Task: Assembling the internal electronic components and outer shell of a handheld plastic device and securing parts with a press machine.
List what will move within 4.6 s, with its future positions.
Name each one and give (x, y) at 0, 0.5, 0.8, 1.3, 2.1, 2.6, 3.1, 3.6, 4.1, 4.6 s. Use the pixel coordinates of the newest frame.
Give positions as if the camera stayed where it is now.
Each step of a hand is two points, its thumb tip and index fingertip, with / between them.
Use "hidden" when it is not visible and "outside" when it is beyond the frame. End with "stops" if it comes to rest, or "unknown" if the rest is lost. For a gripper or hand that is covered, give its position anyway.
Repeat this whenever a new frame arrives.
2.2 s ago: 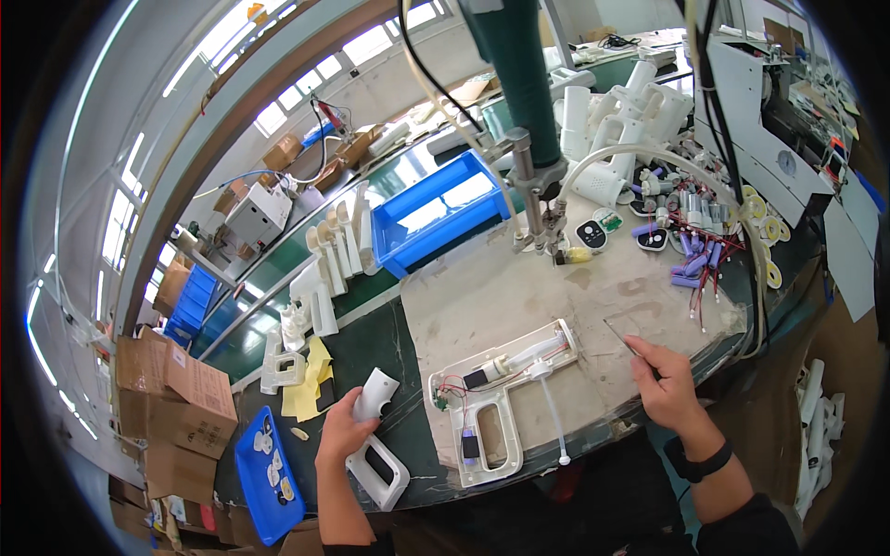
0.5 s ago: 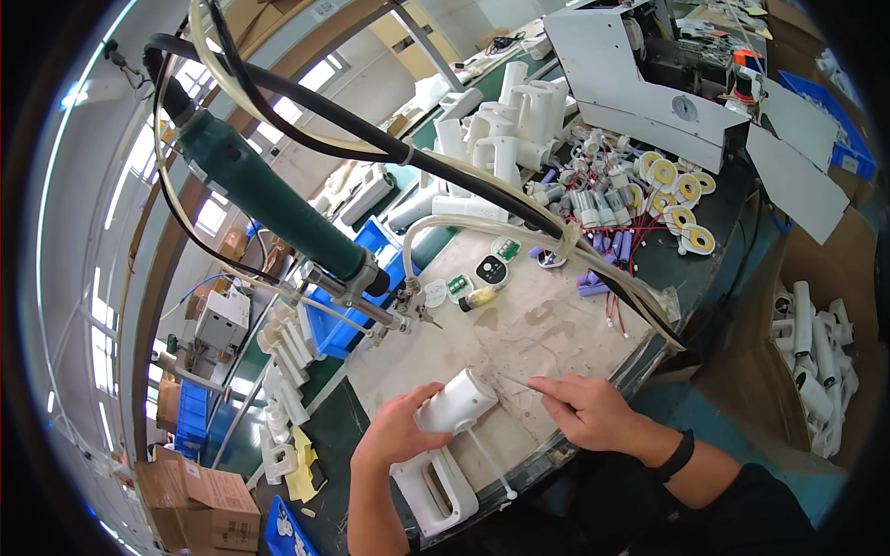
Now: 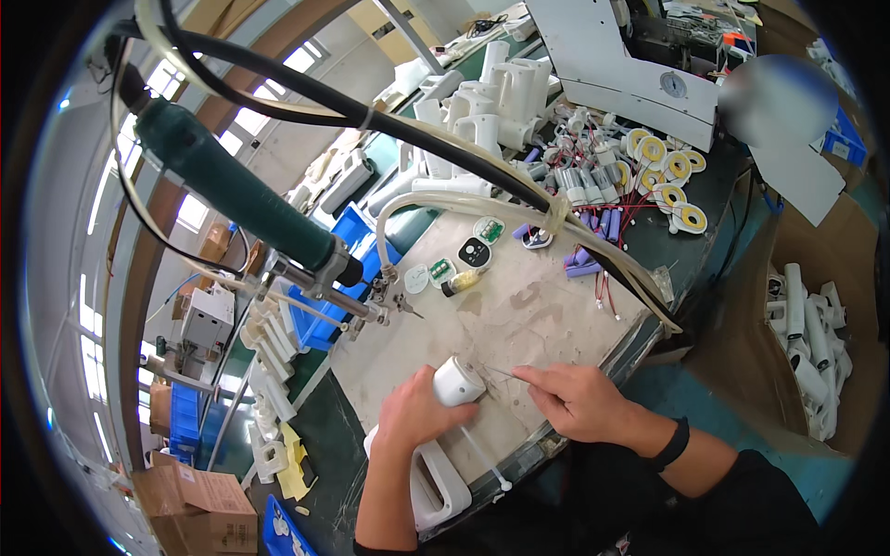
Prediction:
white plastic device shell cover with loop handle: (424, 438) (426, 432) (431, 426) (432, 428) (434, 430) (433, 433) (432, 435) (431, 441) (451, 411) (452, 415)
small hand screwdriver with green handle: (519, 378) (531, 319) (542, 321) (560, 323) hidden hidden hidden hidden hidden hidden
green electric screwdriver with hoses: (250, 199) (250, 199) (250, 199) (259, 184) (286, 256) (214, 215) (253, 284) (290, 312) (200, 291) (252, 303)
left hand: (474, 409)/(435, 385) (476, 411)/(439, 382) (483, 402)/(445, 375) (483, 400)/(450, 372) (484, 403)/(452, 385) (481, 399)/(450, 376) (483, 404)/(450, 381) (477, 430)/(436, 393) (467, 436)/(426, 393) (470, 439)/(425, 403)
right hand: (536, 393)/(517, 370) (551, 342)/(532, 311) (501, 350)/(475, 300) (191, 206)/(229, 172) (242, 282)/(266, 283) (163, 269)/(202, 265) (207, 328)/(235, 318) (243, 352)/(271, 332) (166, 332)/(193, 324) (216, 339)/(240, 328)

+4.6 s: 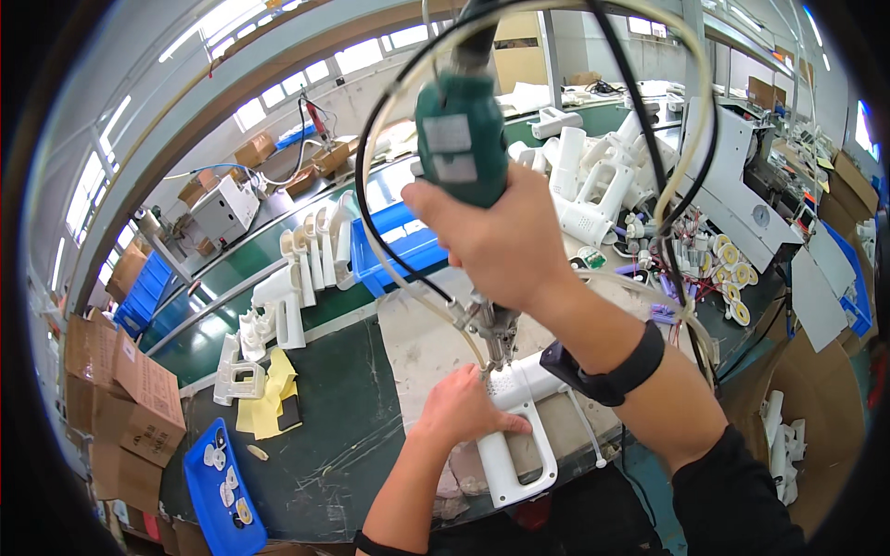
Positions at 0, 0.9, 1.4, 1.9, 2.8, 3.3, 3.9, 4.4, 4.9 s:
green electric screwdriver with hoses: (470, 188) (511, 189) (496, 216) (404, 180) (451, 171) (420, 210) (389, 268) (457, 163) (491, 141)
left hand: (528, 430)/(481, 384) (525, 428)/(481, 376) (512, 417)/(459, 361) (511, 444)/(450, 388) (516, 438)/(453, 388) (513, 445)/(466, 390) (510, 447)/(477, 405) (509, 445)/(451, 389) (492, 420)/(487, 408)
right hand: (411, 193)/(424, 204) (441, 212)/(454, 226) (432, 241)/(447, 246) (317, 197)/(340, 217) (339, 190)/(360, 205) (305, 257)/(331, 266) (299, 313)/(329, 299) (309, 202)/(346, 234) (357, 129)/(390, 191)

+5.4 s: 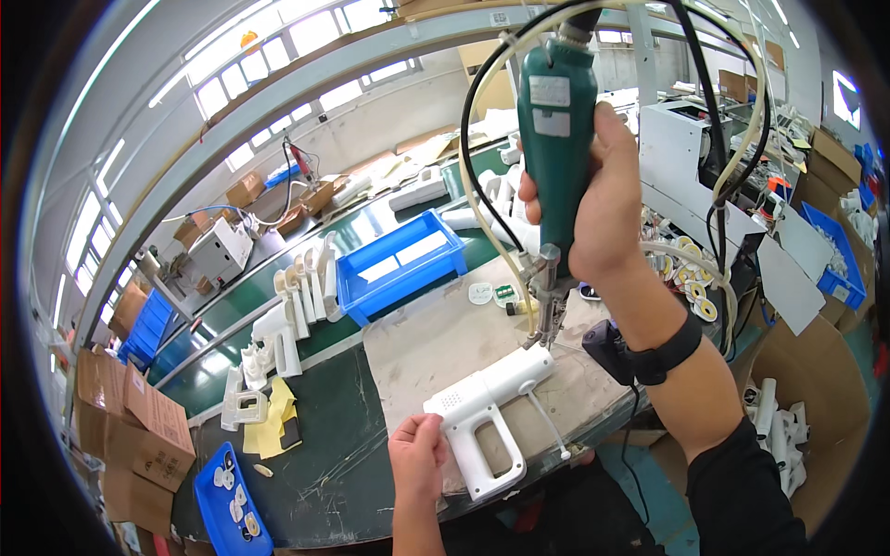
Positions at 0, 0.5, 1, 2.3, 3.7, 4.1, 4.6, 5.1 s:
green electric screwdriver with hoses: (556, 160) (539, 173) (518, 187) (541, 172) (555, 171) (474, 179) (430, 228) (430, 235)
left hand: (431, 417)/(438, 416) (498, 429)/(465, 410) (503, 431)/(468, 410) (518, 403)/(503, 393) (509, 417)/(483, 408) (421, 435)/(432, 447) (473, 438)/(458, 457) (487, 426)/(473, 448)
right hand: (606, 105)/(522, 139) (583, 134)/(514, 166) (519, 146)/(489, 193) (524, 111)/(485, 189) (497, 124)/(464, 194) (418, 160)/(405, 207) (385, 221)/(392, 239) (397, 210)/(416, 240)

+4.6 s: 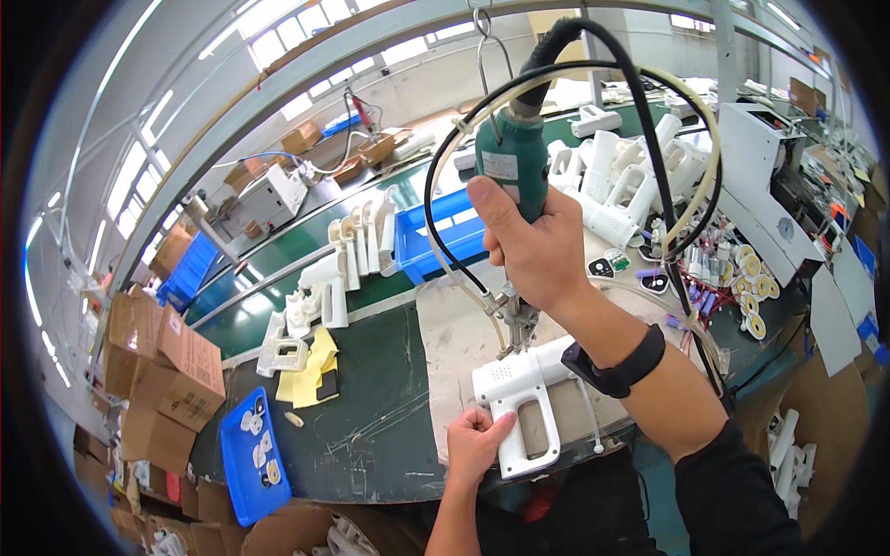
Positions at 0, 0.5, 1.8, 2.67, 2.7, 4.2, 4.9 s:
green electric screwdriver with hoses: (515, 202) (511, 209) (515, 201) (515, 207) (516, 205) (560, 232) (437, 212)
left hand: (511, 415)/(493, 432) (527, 406)/(509, 425) (515, 408)/(498, 429) (512, 419)/(496, 439) (512, 419)/(496, 439) (514, 419)/(498, 427) (499, 406)/(488, 410)
right hand: (469, 189)/(471, 207) (479, 178)/(493, 210) (464, 186)/(484, 213) (457, 207)/(471, 216) (460, 204)/(474, 215) (489, 232)/(502, 249) (381, 220)/(396, 221)

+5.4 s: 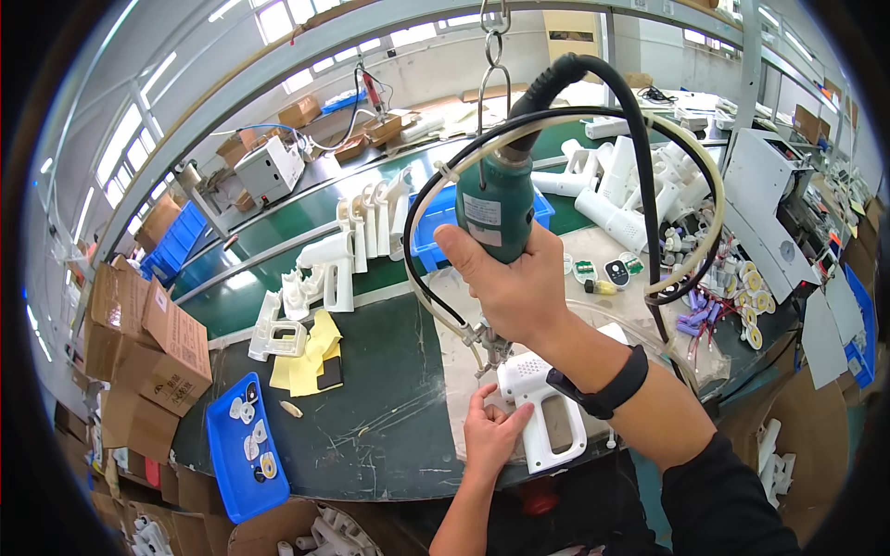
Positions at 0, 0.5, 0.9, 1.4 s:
green electric screwdriver with hoses: (495, 234) (561, 206) (542, 244) (528, 266)
left hand: (530, 406)/(498, 389) (511, 390)/(500, 390) (499, 406)/(495, 413) (528, 415)/(509, 426)
right hand: (438, 240)/(449, 235) (479, 208)/(482, 214) (472, 250)/(472, 238) (462, 284)/(472, 265)

